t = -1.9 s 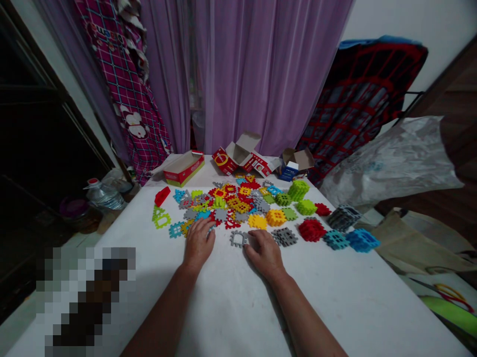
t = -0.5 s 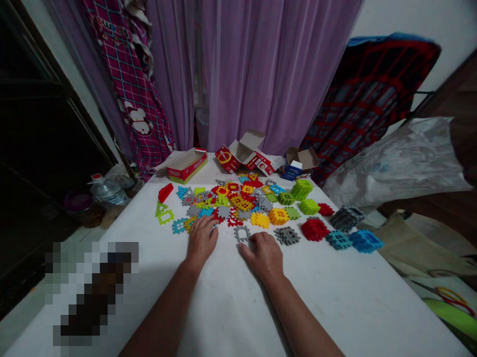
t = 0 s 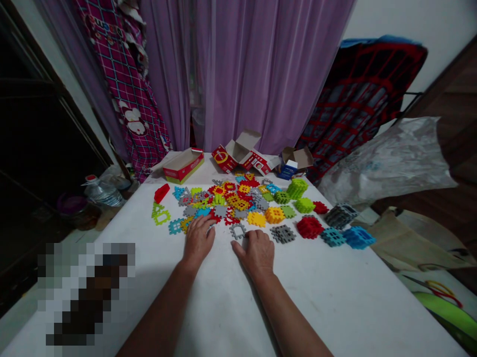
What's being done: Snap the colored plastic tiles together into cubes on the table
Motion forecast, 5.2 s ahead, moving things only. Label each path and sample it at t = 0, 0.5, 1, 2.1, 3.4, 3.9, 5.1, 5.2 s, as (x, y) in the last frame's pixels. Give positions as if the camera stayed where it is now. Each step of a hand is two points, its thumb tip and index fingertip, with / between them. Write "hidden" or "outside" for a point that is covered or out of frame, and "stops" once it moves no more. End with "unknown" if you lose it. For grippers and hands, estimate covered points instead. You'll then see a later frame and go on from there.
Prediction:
gray open-frame tile: (238, 231) (244, 233) (350, 213) (348, 208) (344, 210) stops
right hand: (237, 240)/(247, 238) (249, 241)/(255, 238) (344, 220)/(350, 224) (349, 210)/(355, 212) (276, 237)/(289, 225) (287, 249)/(288, 244) (245, 232)/(239, 227) (236, 227)/(232, 219)

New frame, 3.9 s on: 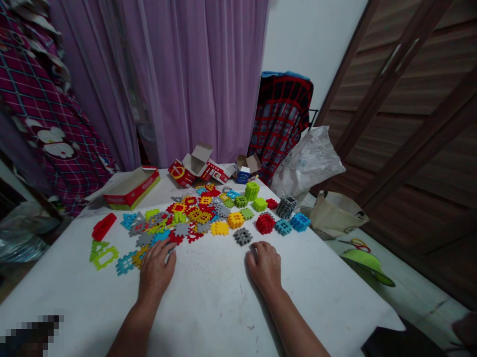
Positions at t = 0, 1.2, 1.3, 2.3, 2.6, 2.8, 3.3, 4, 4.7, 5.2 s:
solid gray tile: (182, 229) (182, 229) (182, 229) (208, 246) (210, 245) (211, 246) (211, 246) (211, 246) (211, 246) hidden
solid gray tile: hidden hidden hidden (202, 228) (202, 228) (202, 228) (204, 229) (196, 247) (192, 255) (211, 245)
left hand: (172, 251)/(176, 244) (168, 250)/(174, 243) (166, 250)/(173, 243) (168, 251)/(174, 244) (168, 251)/(173, 244) (170, 251)/(176, 244) (203, 238)/(203, 229) (191, 243)/(190, 243) (190, 267)/(193, 250) (209, 255)/(212, 237)
right hand: (250, 252)/(251, 246) (208, 248)/(203, 243) (199, 244)/(194, 237) (208, 255)/(210, 239) (217, 244)/(217, 240) (228, 246)/(229, 252) (245, 242)/(248, 255) (245, 241)/(249, 254) (238, 251)/(245, 265) (237, 250)/(243, 265)

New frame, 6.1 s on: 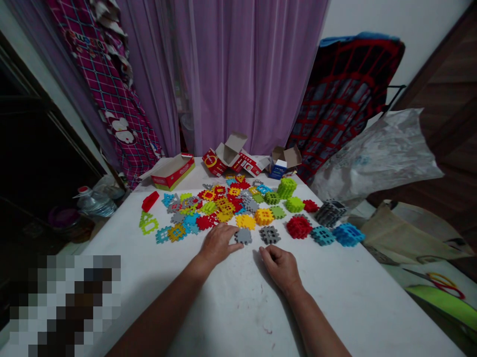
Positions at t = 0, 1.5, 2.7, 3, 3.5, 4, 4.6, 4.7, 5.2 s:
yellow window tile: hidden hidden hidden hidden (222, 203) (222, 203) (221, 202) (222, 200) (221, 232)
left hand: (241, 246)/(240, 233) (246, 227)/(250, 218) (240, 226)/(239, 222) (240, 223)/(239, 220) (199, 220)/(202, 221) (212, 212)/(214, 206) (219, 207)/(219, 198) (219, 206)/(219, 196) (220, 241)/(216, 234)
right hand: (261, 248)/(264, 262) (261, 247)/(263, 261) (260, 247)/(263, 261) (260, 247)/(263, 262) (254, 251)/(258, 266) (247, 250)/(252, 264) stops

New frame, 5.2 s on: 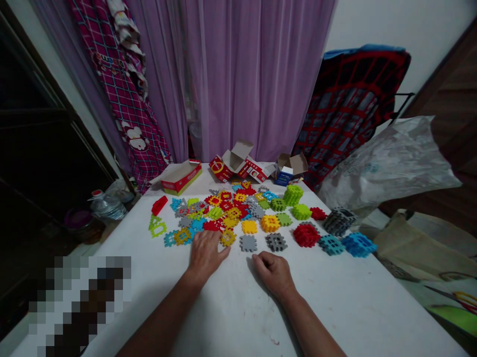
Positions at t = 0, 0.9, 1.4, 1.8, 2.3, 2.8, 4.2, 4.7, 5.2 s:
yellow window tile: (233, 213) (233, 213) (234, 213) (227, 211) (206, 234) (206, 236) (231, 240) stops
left hand: (226, 246)/(222, 239) (230, 248)/(228, 245) (233, 220)/(231, 215) (220, 212)/(221, 211) (198, 230)/(200, 227) (203, 244)/(206, 241) (228, 248)/(228, 244) (230, 230)/(228, 226) (231, 224)/(226, 226)

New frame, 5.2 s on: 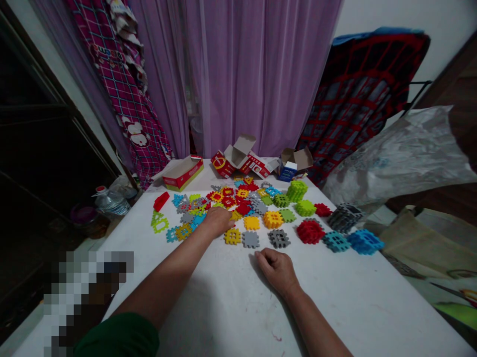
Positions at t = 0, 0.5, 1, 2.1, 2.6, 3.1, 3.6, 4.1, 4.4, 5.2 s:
solid yellow tile: (235, 216) (225, 208) stops
solid gray tile: (186, 217) (186, 217) hidden (185, 220) (183, 213) (232, 225) (244, 238) (245, 240) (243, 240) (218, 224)
left hand: (233, 221)/(229, 222) (218, 205)/(221, 204) (193, 208)/(199, 203) (191, 225)/(186, 215) (187, 222)/(184, 207) (228, 237)/(232, 214) (237, 250)/(243, 225) (236, 239)/(237, 234) (236, 237)/(235, 237) (216, 223)/(214, 223)
right hand: (256, 253)/(261, 269) (257, 254)/(261, 268) (256, 254)/(261, 268) (255, 257)/(262, 269) (255, 255)/(262, 269) (257, 247)/(255, 247) (251, 243)/(249, 244) (251, 243)/(250, 249) (248, 248)/(250, 240) (249, 256)/(246, 260)

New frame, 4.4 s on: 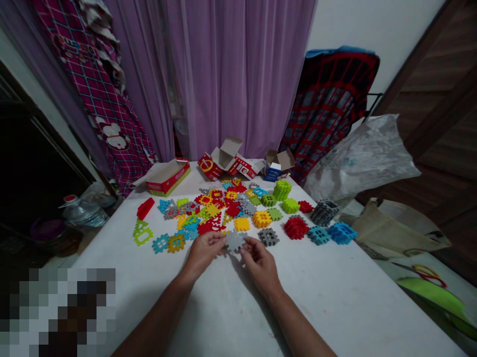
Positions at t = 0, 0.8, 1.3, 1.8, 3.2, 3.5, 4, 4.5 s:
solid gray tile: (235, 241) (209, 228) (216, 238) (242, 237) stops
left hand: (228, 239)/(226, 239) (207, 226)/(204, 227) (212, 233)/(213, 234) (234, 230)/(236, 230) (235, 234)/(238, 233) (237, 234)/(238, 234) (238, 233)/(238, 233) (199, 220)/(202, 219)
right hand: (240, 249)/(241, 240) (241, 257)/(238, 261) (246, 258)/(243, 263) (254, 257)/(251, 262) (251, 255)/(247, 252) (252, 254)/(248, 251) (253, 253)/(249, 251) (253, 253)/(250, 255)

